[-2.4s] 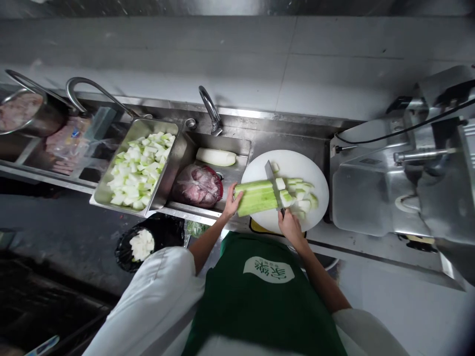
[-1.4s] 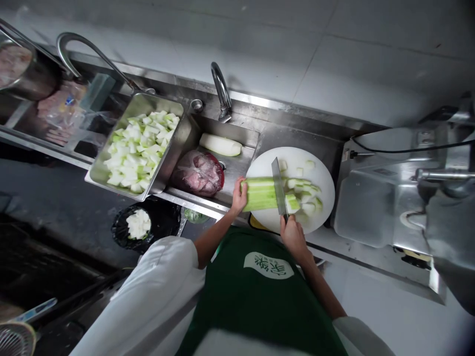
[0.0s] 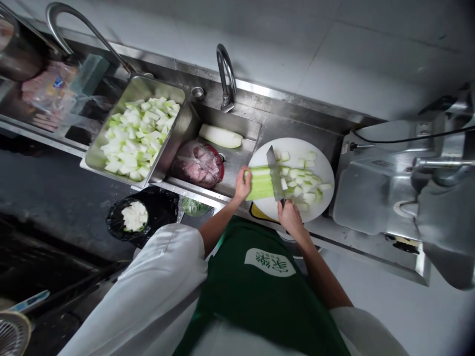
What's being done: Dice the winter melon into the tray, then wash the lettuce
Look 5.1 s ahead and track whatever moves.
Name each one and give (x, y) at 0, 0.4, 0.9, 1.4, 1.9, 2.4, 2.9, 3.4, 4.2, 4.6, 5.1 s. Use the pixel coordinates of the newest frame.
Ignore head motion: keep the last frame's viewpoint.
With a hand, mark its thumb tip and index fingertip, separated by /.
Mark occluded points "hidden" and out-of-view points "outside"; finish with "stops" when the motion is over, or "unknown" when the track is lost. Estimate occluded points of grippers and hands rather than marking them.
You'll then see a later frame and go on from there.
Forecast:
steel cleaver with black handle: (275, 175) (273, 173) (278, 171) (275, 179) (271, 172) (274, 179) (269, 175) (273, 171) (263, 175) (269, 172) (271, 180)
right hand: (279, 203)/(282, 207) (278, 199)/(281, 202) (285, 198)/(288, 201) (279, 207)/(282, 211) (277, 199)/(279, 202) (279, 208)/(282, 213) (272, 201)/(275, 206) (277, 201)/(281, 204) (267, 201)/(271, 204) (275, 198)/(279, 202) (277, 210)/(280, 215)

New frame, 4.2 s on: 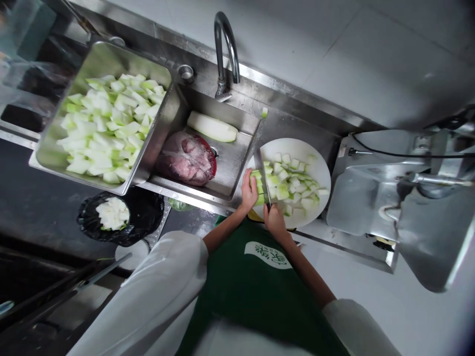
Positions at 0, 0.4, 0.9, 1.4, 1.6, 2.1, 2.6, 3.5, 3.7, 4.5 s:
steel cleaver with black handle: (263, 178) (270, 176) (273, 187) (270, 188) (265, 182) (272, 180) (278, 191) (207, 171) (142, 158) (135, 106)
bunch of cut winter melon pieces: (258, 187) (264, 187) (263, 187) (261, 181) (261, 181) (267, 184) (287, 193) (210, 167) (132, 151) (91, 93)
left hand: (254, 178)/(253, 169) (258, 178)/(258, 169) (257, 180)/(256, 167) (258, 179)/(257, 168) (258, 180)/(257, 169) (260, 179)/(260, 168) (245, 180)/(243, 170) (237, 192)/(245, 174) (171, 170)/(174, 154) (127, 106)/(137, 95)
right hand: (266, 207)/(269, 209) (275, 205)/(278, 207) (278, 219)/(280, 223) (276, 218)/(279, 224) (271, 212)/(273, 216) (277, 207)/(279, 213) (302, 222)/(305, 222) (249, 182)/(253, 181) (186, 163)/(189, 159) (154, 120)/(155, 111)

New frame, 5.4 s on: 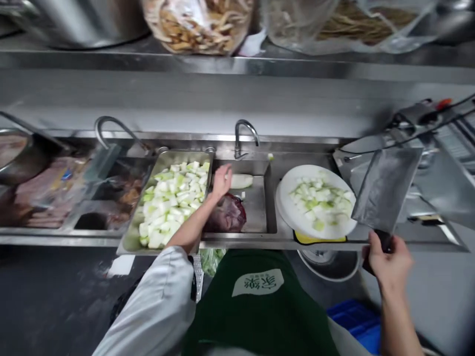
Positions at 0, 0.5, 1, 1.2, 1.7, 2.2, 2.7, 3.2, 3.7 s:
steel cleaver with black handle: (386, 196) (363, 226) (378, 255) (368, 254) (339, 224) (340, 223) (343, 219) (336, 210) hidden
left hand: (231, 171)/(233, 166) (299, 193)/(299, 186) (320, 215)/(314, 193) (321, 210)/(315, 191) (339, 221)/(340, 203) (337, 216)/(338, 206) (347, 214)/(348, 204) (339, 207)/(342, 195) (231, 191)/(227, 179)
right hand: (370, 232)/(375, 235) (396, 264)/(401, 259) (381, 277)/(376, 288) (372, 274)/(365, 282) (334, 232)/(333, 241) (339, 231)/(334, 240) (343, 232)/(338, 240) (335, 227)/(333, 236) unknown

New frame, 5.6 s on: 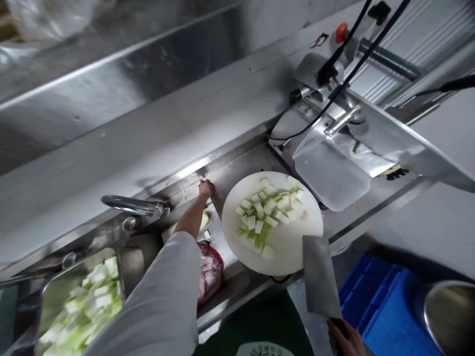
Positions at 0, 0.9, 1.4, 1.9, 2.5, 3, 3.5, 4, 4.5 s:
steel cleaver with black handle: (321, 282) (271, 265) (273, 264) (208, 304) outside outside (296, 296) (336, 264) (307, 218)
left hand: (214, 183)/(213, 183) (275, 249)/(264, 226) (280, 250)/(269, 228) (241, 274)/(218, 255) (97, 338)/(72, 335) (83, 308)/(71, 306) (141, 279)/(136, 263) (256, 233)/(245, 204) (278, 237)/(266, 209)
right hand: (326, 313)/(330, 335) (266, 281)/(268, 293) (269, 282)/(273, 292) unknown

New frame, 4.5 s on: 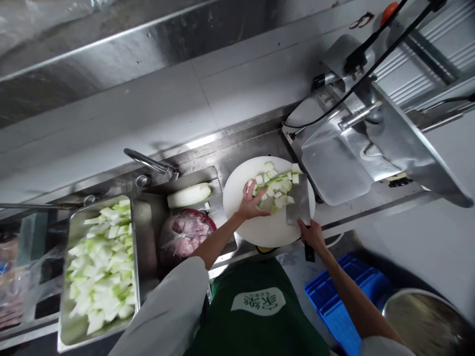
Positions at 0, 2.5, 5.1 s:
steel cleaver with black handle: (300, 206) (108, 294) hidden
left hand: (270, 216)/(265, 191) (106, 278)/(106, 265) (41, 276)/(43, 268)
right hand: (297, 220)/(302, 227) (113, 301)/(124, 300) unknown

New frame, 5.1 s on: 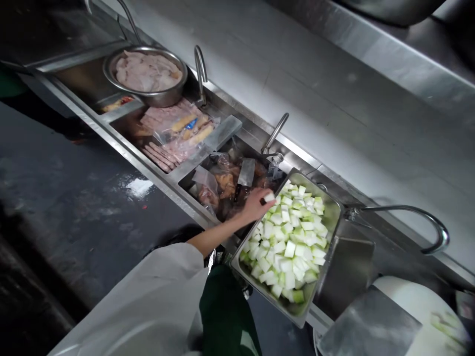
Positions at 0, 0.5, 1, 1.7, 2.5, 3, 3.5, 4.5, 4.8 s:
steel cleaver with black handle: hidden hidden outside outside outside outside outside (367, 334) (342, 322)
left hand: (275, 201)/(273, 193) (279, 249)/(280, 252) outside outside/(470, 352) (474, 348)/(469, 340) outside outside (370, 331)/(362, 304) (304, 287)/(288, 272)

